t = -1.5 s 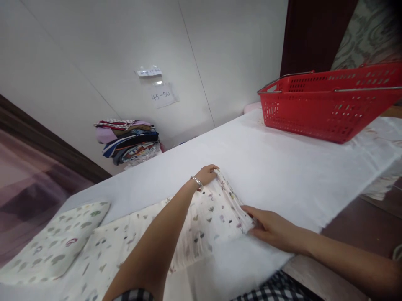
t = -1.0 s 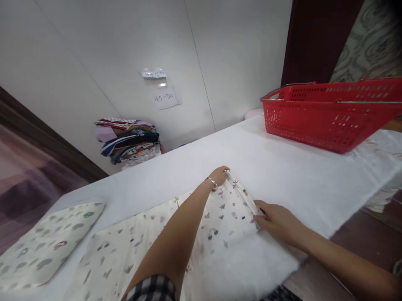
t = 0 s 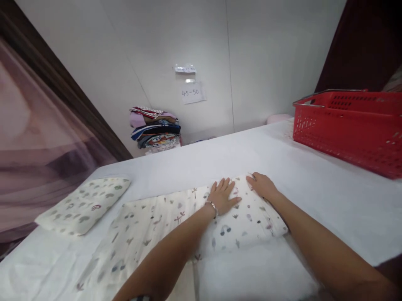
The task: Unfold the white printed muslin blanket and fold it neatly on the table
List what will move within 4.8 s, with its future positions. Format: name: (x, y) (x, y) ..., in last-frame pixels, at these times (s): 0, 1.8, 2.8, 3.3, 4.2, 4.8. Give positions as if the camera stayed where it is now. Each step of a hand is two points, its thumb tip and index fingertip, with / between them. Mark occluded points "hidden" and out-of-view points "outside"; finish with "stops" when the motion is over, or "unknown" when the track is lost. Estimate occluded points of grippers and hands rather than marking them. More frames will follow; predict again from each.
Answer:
white printed muslin blanket: (185, 216) (223, 208) (220, 205) (219, 208) (202, 210) (197, 207)
left hand: (242, 200)/(236, 183) (147, 190)/(138, 195) (151, 210)/(144, 204) (120, 240)/(117, 243) (116, 235)/(114, 233) unknown
right hand: (248, 177)/(251, 181) (255, 173)/(259, 174) unknown

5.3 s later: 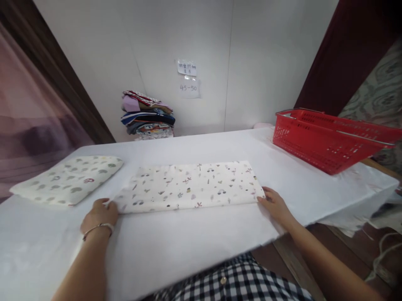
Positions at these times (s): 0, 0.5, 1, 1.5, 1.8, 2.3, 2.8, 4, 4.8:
white printed muslin blanket: (192, 186) (193, 187) (196, 188) (196, 188) (196, 188) (196, 188) (196, 188) (202, 188) (203, 190)
left hand: (113, 203)/(108, 201) (153, 187)/(147, 179) (172, 179)/(165, 172) (173, 173)/(166, 168) (167, 172)/(158, 167) (149, 180)/(140, 174) (145, 185)/(137, 179) (119, 201)/(113, 204) (117, 199)/(111, 200)
right hand: (259, 197)/(258, 198) (232, 184)/(233, 171) (219, 178)/(222, 167) (218, 171)/(222, 164) (209, 176)/(212, 167) (234, 173)/(238, 165) (233, 175)/(236, 168) (253, 180)/(258, 178) (253, 175)/(258, 175)

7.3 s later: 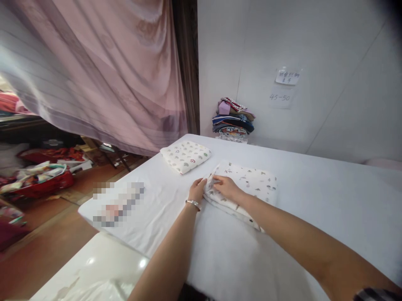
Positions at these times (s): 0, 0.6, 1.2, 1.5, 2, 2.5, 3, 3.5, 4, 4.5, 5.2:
white printed muslin blanket: (245, 187) (239, 192) (239, 191) (240, 192) (240, 195) (236, 206) (230, 220) (230, 217) (237, 219) (231, 224) (229, 223)
right hand: (215, 185)/(212, 177) (246, 206)/(243, 193) (255, 184)/(258, 175) (270, 182)/(272, 177) (274, 200)/(272, 195) (299, 256)/(291, 256) (268, 233)/(270, 236) (269, 243)/(270, 242) (272, 214)/(271, 219) (257, 195)/(259, 199) (258, 192)/(261, 194)

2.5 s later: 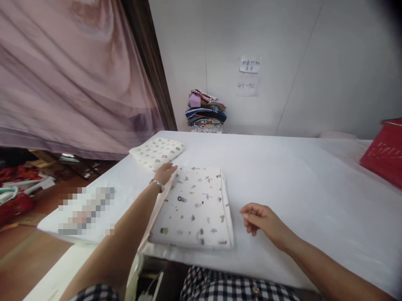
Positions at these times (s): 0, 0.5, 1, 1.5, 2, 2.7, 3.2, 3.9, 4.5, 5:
white printed muslin blanket: (202, 189) (193, 201) (193, 199) (198, 198) (196, 205) (197, 204) (197, 203) (195, 204) stops
right hand: (242, 214)/(240, 216) (225, 204)/(229, 206) (226, 211)/(229, 211) (228, 189)/(230, 193) (219, 176)/(222, 180) (222, 174)/(225, 176) (225, 209)/(231, 214) (222, 212)/(230, 215) (222, 211)/(228, 215) (220, 196)/(225, 200)

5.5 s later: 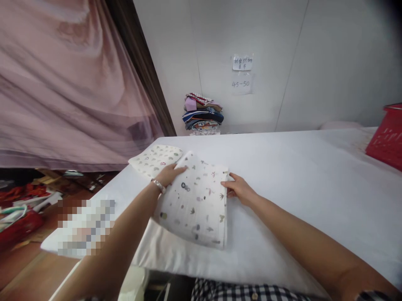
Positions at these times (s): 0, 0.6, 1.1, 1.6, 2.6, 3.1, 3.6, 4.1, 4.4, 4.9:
white printed muslin blanket: (196, 198) (221, 167) (219, 164) (218, 163) (215, 164) (215, 164) (214, 166) (214, 167) (218, 165) (221, 169)
right hand: (222, 183)/(223, 176) (250, 170)/(250, 168) (238, 176)/(238, 177) (233, 175)/(236, 178) (243, 156)/(245, 158) (245, 153)/(246, 158) (242, 156)/(243, 158) (228, 158)/(229, 149) (226, 164)/(229, 157) (227, 163)/(230, 157)

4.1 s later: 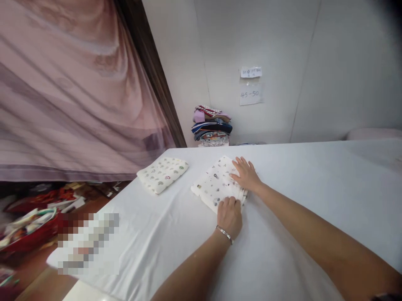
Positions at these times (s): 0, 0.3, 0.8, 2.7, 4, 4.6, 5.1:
left hand: (236, 210)/(239, 208) (236, 202)/(234, 199) (201, 195)/(192, 186) unknown

